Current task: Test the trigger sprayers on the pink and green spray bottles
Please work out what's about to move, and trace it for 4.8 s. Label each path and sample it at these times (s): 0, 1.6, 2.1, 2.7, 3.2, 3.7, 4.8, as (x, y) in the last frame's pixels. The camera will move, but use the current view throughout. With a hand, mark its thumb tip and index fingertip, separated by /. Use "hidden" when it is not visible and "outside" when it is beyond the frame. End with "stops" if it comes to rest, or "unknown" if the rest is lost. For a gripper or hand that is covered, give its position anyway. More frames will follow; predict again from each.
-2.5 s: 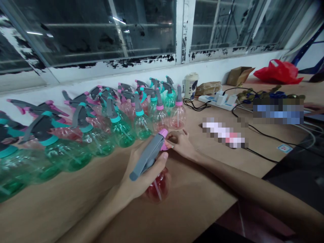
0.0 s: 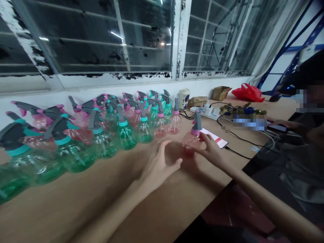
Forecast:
pink spray bottle: (193, 140) (189, 120) stops
green spray bottle: (6, 180) (6, 180) (6, 180) outside (31, 219) (164, 177) (169, 165)
left hand: (178, 160)/(172, 142) (145, 168)/(148, 164) (10, 197)/outside (4, 175)/outside (49, 207)/outside (174, 199)/(153, 180) (89, 170)/(82, 168)

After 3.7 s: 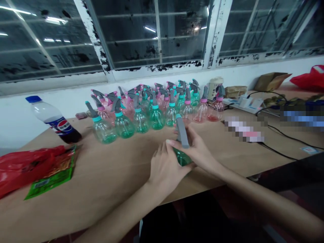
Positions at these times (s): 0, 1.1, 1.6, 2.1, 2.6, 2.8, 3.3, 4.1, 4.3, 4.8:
green spray bottle: (183, 149) (188, 141) (187, 141) (187, 140) (186, 141) (187, 141) (191, 142) (216, 147) (214, 144) (205, 143)
left hand: (191, 163)/(174, 147) (131, 134)/(127, 132) (111, 131)/(88, 129) unknown
right hand: (172, 145)/(176, 123) (183, 129)/(176, 124) (180, 128)/(175, 122) (181, 126)/(175, 120) (183, 128)/(176, 121) (183, 127)/(177, 122) (186, 128)/(184, 124) (213, 132)/(207, 130) (214, 131)/(206, 125) (202, 129)/(196, 121)

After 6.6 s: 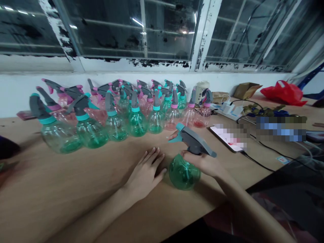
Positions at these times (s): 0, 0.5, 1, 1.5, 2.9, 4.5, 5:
green spray bottle: (186, 166) (186, 166) (185, 165) (185, 165) (185, 167) hidden (144, 183)
left hand: (164, 170)/(164, 155) (164, 171)/(164, 155) (164, 170)/(164, 155) (164, 170)/(164, 155) (165, 170)/(164, 155) (164, 170)/(163, 156) (148, 190)/(143, 165)
right hand: (183, 153)/(182, 155) (176, 147)/(176, 146) unknown

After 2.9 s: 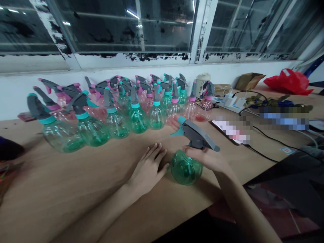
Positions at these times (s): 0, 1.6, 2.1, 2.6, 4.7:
green spray bottle: (187, 161) hidden (147, 178) (24, 199) outside
green spray bottle: (60, 132) (60, 132) (60, 132) (60, 132) (107, 184)
left hand: (167, 165)/(165, 151) (166, 165)/(165, 152) (151, 184)/(145, 160) unknown

